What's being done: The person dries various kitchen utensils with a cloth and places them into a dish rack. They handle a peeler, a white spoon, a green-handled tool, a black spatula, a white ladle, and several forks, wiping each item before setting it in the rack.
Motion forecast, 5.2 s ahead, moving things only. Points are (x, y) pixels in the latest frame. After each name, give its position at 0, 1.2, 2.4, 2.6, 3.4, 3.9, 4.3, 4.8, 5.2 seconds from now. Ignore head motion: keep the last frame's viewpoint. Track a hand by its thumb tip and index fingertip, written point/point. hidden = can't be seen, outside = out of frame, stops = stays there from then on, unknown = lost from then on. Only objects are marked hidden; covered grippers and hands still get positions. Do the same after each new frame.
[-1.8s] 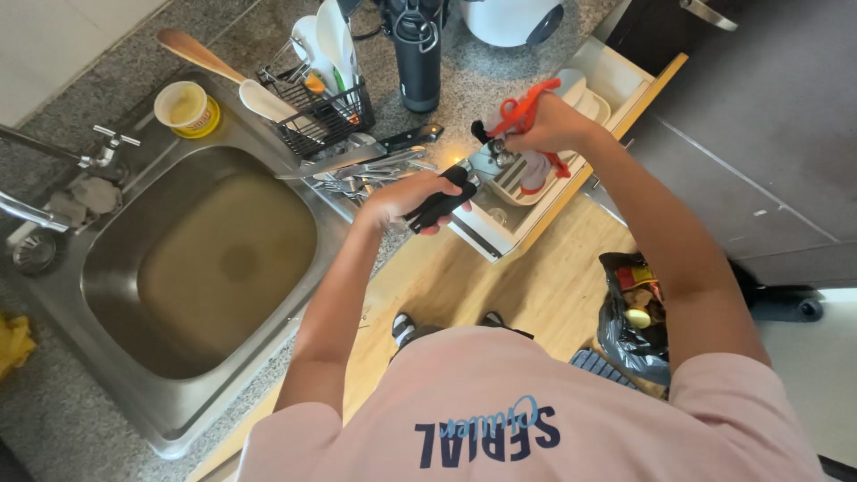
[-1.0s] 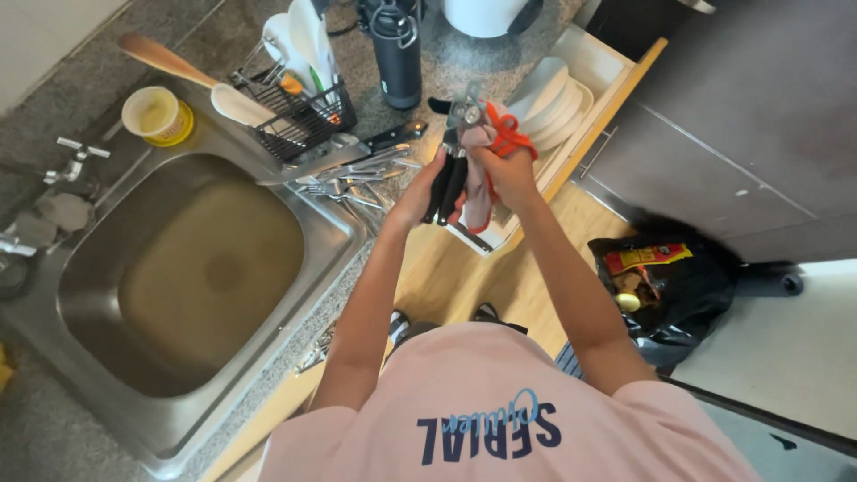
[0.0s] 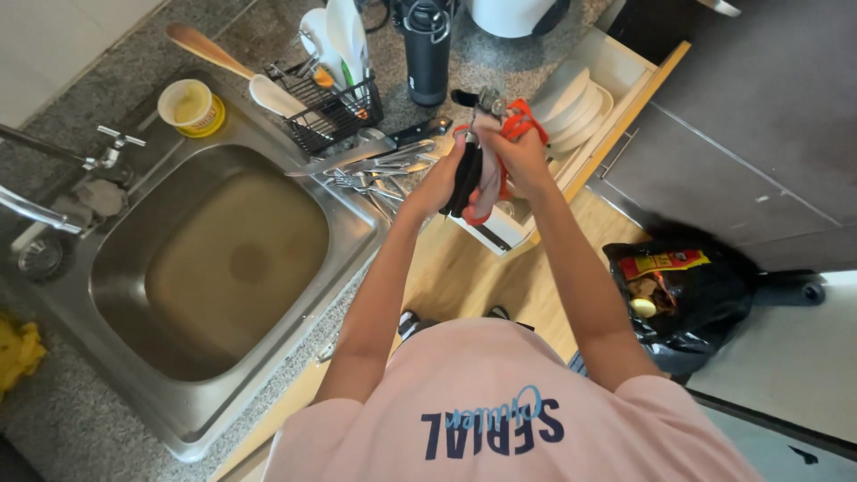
black-handled can opener: (473, 145) (473, 133) (472, 98) (478, 94) (463, 106) (495, 125) (475, 101) (445, 134) (377, 166)
pale cloth with red trim: (498, 151) (500, 163) (512, 135) (510, 150) (484, 179) (519, 182) (534, 205) (523, 207) (436, 227)
left hand: (457, 137)/(478, 173) (472, 142)/(461, 152) (470, 118)/(456, 121) (474, 120)/(465, 130) (470, 126)/(450, 109) (475, 150)/(451, 134) (466, 137)/(470, 154) (446, 162)/(436, 149) (397, 174)/(373, 171)
right hand: (488, 122)/(491, 116) (493, 132)/(491, 127) (518, 83)/(488, 87) (487, 96)/(488, 96) (486, 114)/(474, 104) (497, 131)/(495, 121) (527, 177)/(525, 189) (490, 184)/(490, 190) (402, 230)/(410, 220)

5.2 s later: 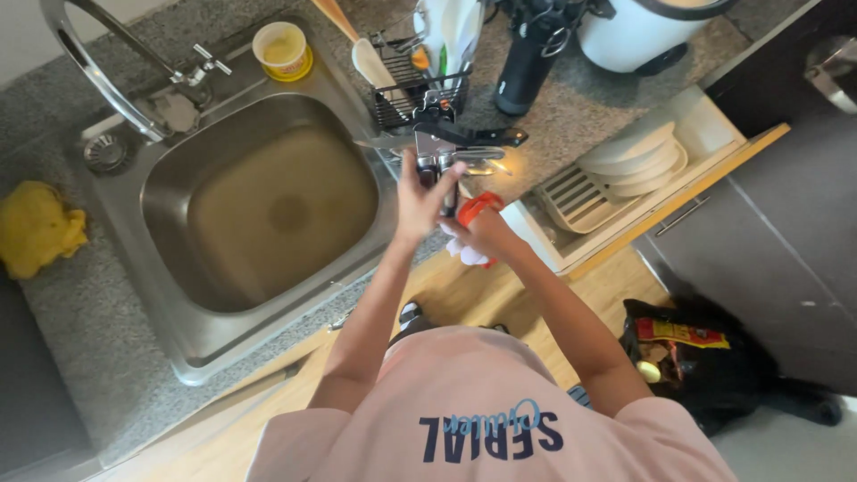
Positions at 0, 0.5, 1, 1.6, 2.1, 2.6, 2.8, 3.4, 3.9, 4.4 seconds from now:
black-handled can opener: (437, 154) (358, 48) outside (376, 26) (373, 29) (370, 33) stops
pale cloth with red trim: (473, 230) (451, 207) (446, 206) (418, 47) (427, 43) (464, 27) (526, 68) (660, 125) (541, 176) (558, 165)
orange and steel peeler: (420, 59) (420, 59) (420, 59) (413, 49) (406, 41) outside (464, 44) (522, 135) (513, 125) (518, 136)
left hand: (455, 168)/(432, 158) (376, 50)/(367, 31) (375, 11)/outside (368, 31)/outside (377, 34)/(374, 24) (410, 39)/outside (452, 76)/(452, 55) (511, 153)/(512, 147) (514, 138)/(500, 147) (516, 148)/(508, 171)
right hand: (441, 222)/(450, 215) (427, 183)/(434, 181) (436, 176)/(439, 172) (414, 18)/outside (419, 5)/outside outside outside (688, 60)/(682, 62) (569, 130)/(560, 116) (579, 115)/(573, 105)

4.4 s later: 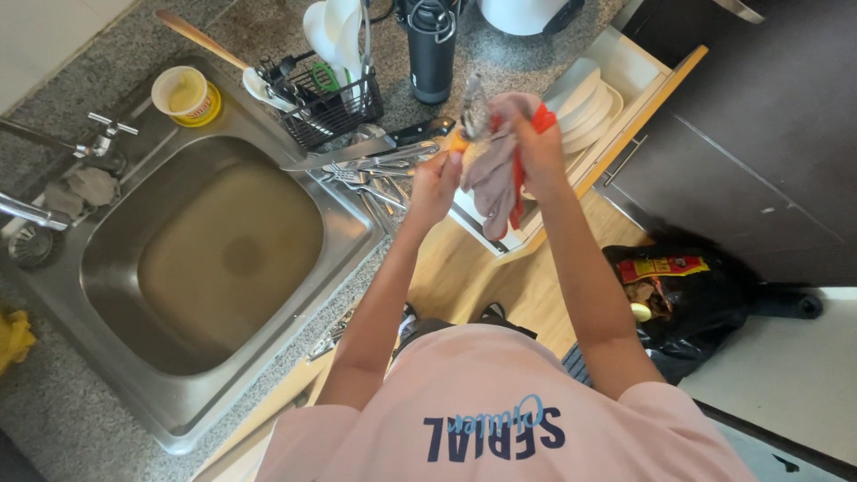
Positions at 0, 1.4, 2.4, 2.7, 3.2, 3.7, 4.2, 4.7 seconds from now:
pale cloth with red trim: (502, 161) (487, 163) (467, 161) (507, 158) (487, 207) (493, 221) (491, 159) (476, 148)
orange and steel peeler: (458, 139) (450, 160) (442, 161) (434, 151) (445, 156) (442, 153) (454, 144) (449, 149)
left hand: (457, 154)/(457, 177) (440, 156)/(445, 195) (428, 156)/(439, 194) (415, 148)/(432, 191) (438, 158)/(436, 186) (439, 159)/(438, 166) (459, 165)/(450, 156) (453, 166)/(446, 167)
right hand: (508, 109)/(500, 100) (470, 150)/(464, 132) (459, 154)/(453, 136) (496, 145)/(493, 129) (495, 148)/(469, 145) (495, 157)/(472, 164) (470, 152)/(479, 126) (453, 151)/(466, 130)

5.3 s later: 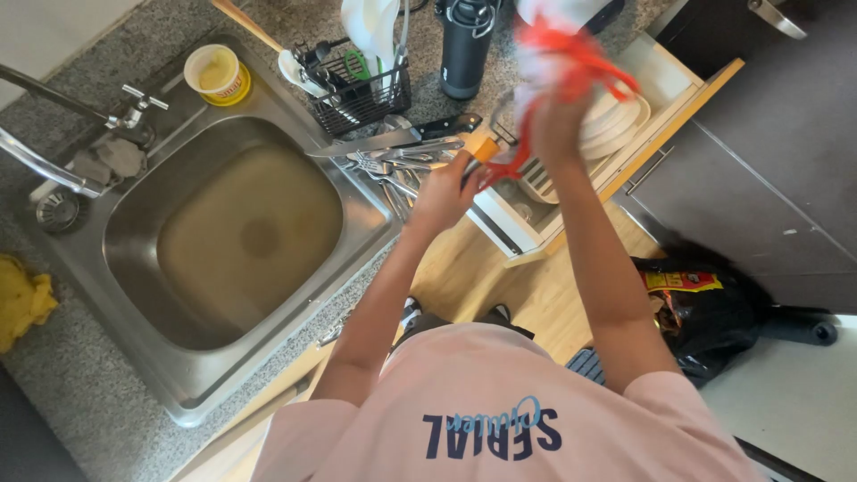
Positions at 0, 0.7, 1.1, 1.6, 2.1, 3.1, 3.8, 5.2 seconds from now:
pale cloth with red trim: (556, 74) (514, 136) (525, 143) (514, 136) (503, 144) (504, 139) (504, 145) (437, 118)
orange and steel peeler: (483, 149) (479, 165) (484, 166) (476, 158) (468, 166) (458, 158) (454, 134) (428, 103)
left hand: (483, 171)/(474, 162) (475, 185)/(469, 175) (480, 186)/(476, 177) (473, 178)/(467, 164) (469, 183)/(461, 180) (456, 176)/(452, 166) (458, 150)/(446, 153) (434, 142)/(420, 106)
right hand: (557, 79)/(548, 77) (512, 142)/(511, 123) (525, 130)/(523, 126) (511, 119)/(513, 118) (500, 127)/(499, 127) (506, 131)/(497, 119) (533, 104)/(506, 101) (432, 119)/(428, 106)

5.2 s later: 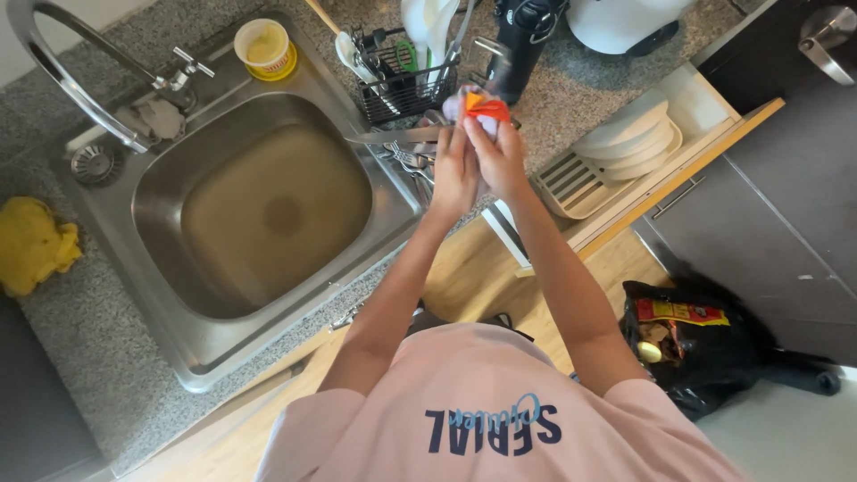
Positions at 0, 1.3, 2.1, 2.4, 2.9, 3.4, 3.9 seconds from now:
pale cloth with red trim: (477, 118) (492, 184) (559, 148) (571, 163) (491, 184) (507, 194) (545, 87)
orange and steel peeler: (474, 102) (451, 137) (451, 150) (437, 153) (434, 157) stops
white plastic rice paddle: (416, 17) (416, 17) (416, 17) (416, 17) (416, 17) (417, 6) (519, 103)
left hand: (470, 141)/(462, 104) (410, 117)/(410, 118) (406, 157)/(408, 154) (400, 159)/(403, 159) (408, 138)/(393, 129) (430, 22)/(427, 20) (496, 105)/(499, 98)
right hand: (472, 118)/(469, 105) (482, 148)/(487, 163) (531, 125)/(534, 152) (568, 128)/(566, 152) (470, 176)/(480, 186) (510, 178)/(503, 182) (565, 98)/(544, 80)

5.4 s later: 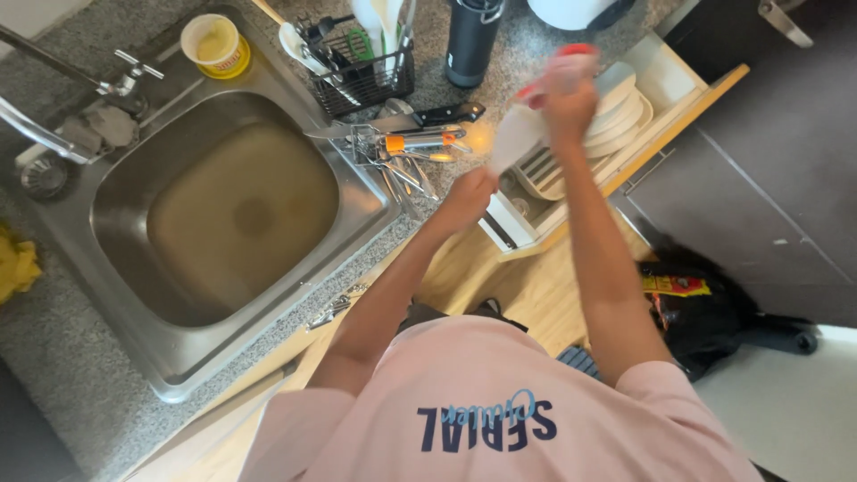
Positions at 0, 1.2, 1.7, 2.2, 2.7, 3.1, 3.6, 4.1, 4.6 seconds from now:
pale cloth with red trim: (562, 75) (483, 167) (438, 170) (477, 147) (493, 127) (488, 129) (473, 98) (458, 120) (536, 57)
white plastic rice paddle: (513, 141) (454, 152) (381, 151) (314, 16) outside (336, 44) stops
cream serving spoon: (390, 13) (390, 13) (390, 13) (390, 13) (390, 13) outside outside (477, 109) (468, 119)
left hand: (494, 176)/(495, 186) (454, 186)/(445, 195) (368, 146)/(365, 146) (308, 37)/(300, 31) (375, 16)/outside outside (370, 16)/(359, 2) (451, 146)/(440, 139) (456, 164)/(447, 160)
right hand: (553, 66)/(554, 63) (461, 172)/(466, 162) (422, 191)/(426, 169) (460, 159)/(471, 147) (478, 142)/(483, 130) (476, 148)/(480, 131) (515, 89)/(485, 68) (499, 84)/(469, 93) (512, 40)/(518, 50)

